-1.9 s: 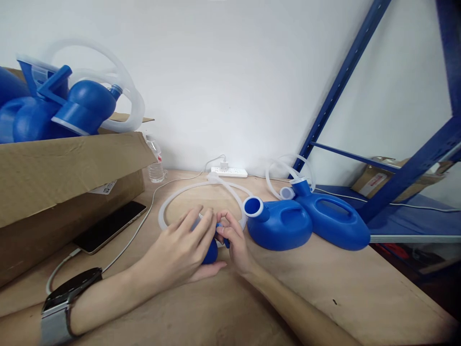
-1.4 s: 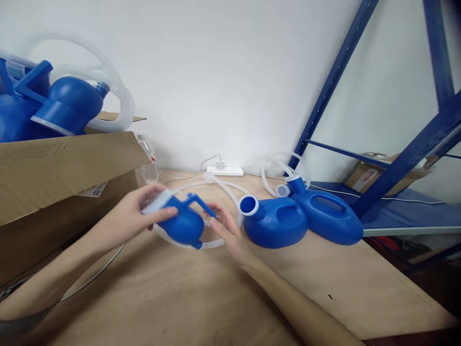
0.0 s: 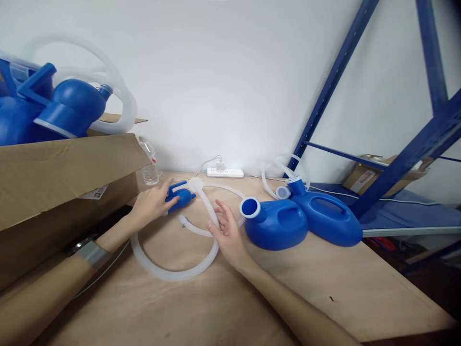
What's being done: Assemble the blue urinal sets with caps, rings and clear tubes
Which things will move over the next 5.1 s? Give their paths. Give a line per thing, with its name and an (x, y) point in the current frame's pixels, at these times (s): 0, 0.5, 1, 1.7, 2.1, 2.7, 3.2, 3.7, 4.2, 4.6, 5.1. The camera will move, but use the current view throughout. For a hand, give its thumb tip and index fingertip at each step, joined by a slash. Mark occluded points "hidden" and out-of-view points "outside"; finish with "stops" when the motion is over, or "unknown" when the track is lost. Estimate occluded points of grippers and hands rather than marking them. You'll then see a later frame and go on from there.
small blue funnel cup with handle: (181, 198) (206, 206) stops
clear corrugated tube with cap: (173, 276) (163, 294) (165, 296) (195, 271) (177, 260) (217, 268) (182, 264) (193, 265) (204, 266) (224, 271) (222, 266)
blue urinal bottle: (278, 224) (278, 224) (278, 224) (272, 227) (272, 227) (275, 225) (273, 227) (272, 228) (271, 230) stops
left hand: (179, 195)/(173, 179) (181, 159)/(185, 160) (210, 166)/(204, 155) (232, 196)/(231, 183) (232, 189)/(232, 186) (249, 212)/(239, 207) (238, 205)/(234, 213) unknown
right hand: (208, 221)/(214, 200) (210, 232)/(205, 215) (185, 275)/(180, 243) (271, 197)/(260, 187) (252, 212)/(251, 194) (248, 215)/(250, 190) (244, 217)/(241, 197) (246, 214)/(242, 201) (247, 229)/(248, 205) (249, 229)/(251, 191) (250, 227)/(253, 189)

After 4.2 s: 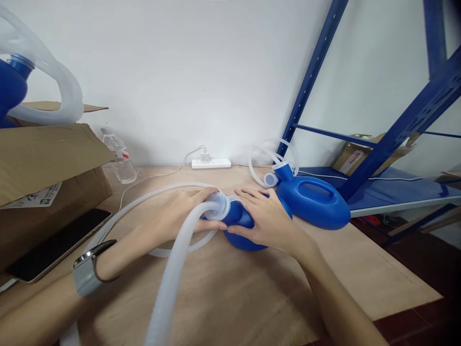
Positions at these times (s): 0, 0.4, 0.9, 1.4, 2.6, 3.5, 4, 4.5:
clear corrugated tube with cap: (171, 274) (194, 278) (192, 273) (178, 268) (227, 267) stops
left hand: (224, 224)/(221, 195) (231, 220)/(222, 205) (234, 224)/(229, 190) (227, 233)/(239, 195) (233, 215)/(237, 210) (232, 215)/(235, 211) (232, 214)/(236, 211) (233, 215)/(240, 211)
right hand: (227, 224)/(228, 198) (230, 224)/(230, 182) (230, 223)/(232, 179) (226, 224)/(230, 195) (228, 223)/(230, 204) (231, 222)/(230, 200) (232, 222)/(228, 203) (232, 223)/(228, 206)

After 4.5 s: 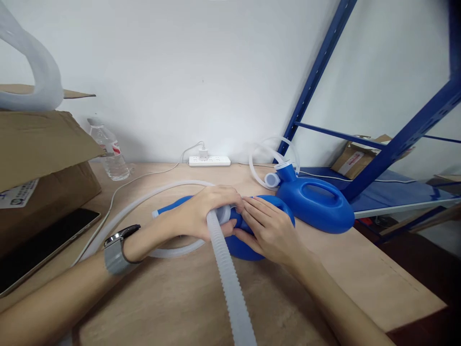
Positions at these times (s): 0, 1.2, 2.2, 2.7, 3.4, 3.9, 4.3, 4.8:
small blue funnel cup with handle: (173, 205) (127, 207) (124, 223) (121, 227) (116, 232) (119, 234) (109, 244) (110, 247)
clear corrugated tube with cap: (229, 279) outside outside outside outside outside outside outside
blue urinal bottle: (258, 228) (259, 206) stops
left hand: (236, 221)/(244, 217) (122, 215)/(118, 192) (103, 212)/(107, 215) (102, 214)/(110, 219) (97, 216)/(108, 219) (102, 221)/(109, 220) (89, 230)/(101, 222) (90, 234)/(98, 225)
right hand: (233, 228)/(229, 209) (179, 245)/(178, 230) (185, 228)/(178, 220) (184, 227)/(179, 218) (186, 231)/(179, 221) (186, 231)/(181, 223) (185, 237)/(187, 236) (186, 234)/(189, 233)

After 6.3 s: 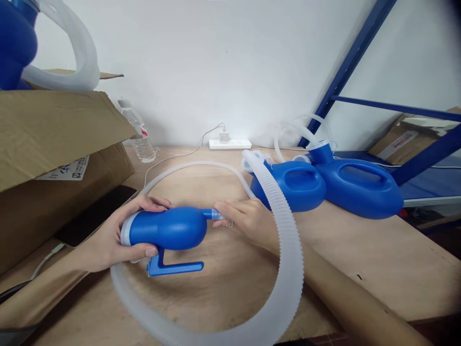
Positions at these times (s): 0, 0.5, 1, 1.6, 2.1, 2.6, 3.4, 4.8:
small blue funnel cup with handle: (169, 229) (174, 237) (176, 238) (166, 221) (171, 217) (174, 226) (175, 220) (179, 228)
clear corrugated tube with cap: (223, 339) (244, 338) (234, 337) (268, 323) (251, 330) (225, 330) (261, 316) (221, 322)
left hand: (157, 246)/(161, 214) (166, 255)/(162, 228) (162, 246)/(170, 232) (166, 231)/(159, 208) (165, 211)/(163, 212) (173, 235)/(166, 210) (174, 233)/(169, 208) (166, 241)/(175, 229)
right hand: (213, 218)/(216, 216) (219, 217)/(217, 220) (220, 224)/(210, 221) (218, 210)/(214, 195) (227, 199)/(225, 195) (218, 202)/(208, 197) (208, 185)/(211, 194) (198, 205)/(206, 204)

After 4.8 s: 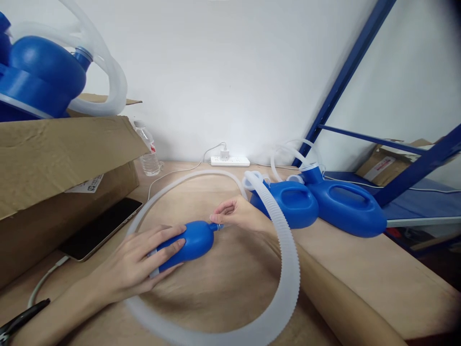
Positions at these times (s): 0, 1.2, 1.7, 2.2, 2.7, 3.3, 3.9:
small blue funnel cup with handle: (186, 242) (187, 244) (185, 245) (186, 241) (176, 216) (182, 209) (180, 206)
clear corrugated tube with cap: (227, 338) (226, 338) (255, 344) (287, 332) (252, 339) (216, 335) (182, 324)
left hand: (173, 255)/(183, 242) (175, 257)/(186, 244) (167, 255)/(187, 256) (162, 251)/(185, 250) (177, 228)/(171, 208) (177, 218)/(171, 197) (168, 217)/(162, 198)
right hand: (205, 220)/(211, 219) (208, 219)/(213, 223) (203, 226)/(211, 230) (208, 216)/(209, 223) (219, 211)/(213, 188) (287, 199)/(292, 178) (274, 198)/(284, 181)

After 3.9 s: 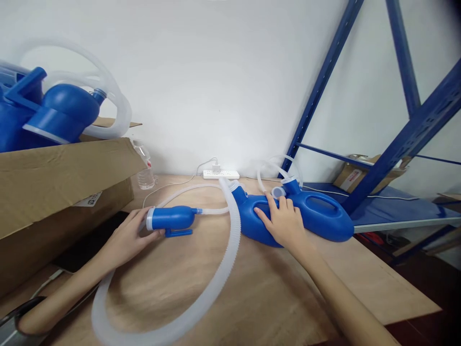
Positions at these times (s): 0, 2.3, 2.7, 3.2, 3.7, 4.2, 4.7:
small blue funnel cup with handle: (173, 218) (196, 182) (202, 180) (192, 177) stops
clear corrugated tube with cap: (173, 330) (209, 139) (204, 140) stops
blue urinal bottle: (265, 219) (227, 186) (223, 188) (224, 185) (227, 181) (238, 180) (241, 186)
blue urinal bottle with attached tube and funnel: (324, 214) (310, 215) (284, 235) (305, 258) (363, 285) (329, 295) (255, 267)
left hand: (162, 228)/(156, 210) (214, 190)/(216, 176) (207, 170)/(207, 164) (208, 199)/(219, 189) (217, 199)/(217, 181) (234, 201)/(234, 194) (201, 239)/(204, 217)
right hand: (257, 207)/(266, 192) (285, 189)/(290, 177) (257, 189)/(263, 191) (283, 199)/(283, 200) (329, 215)/(330, 217) (294, 235)/(291, 235) (223, 228)/(225, 225)

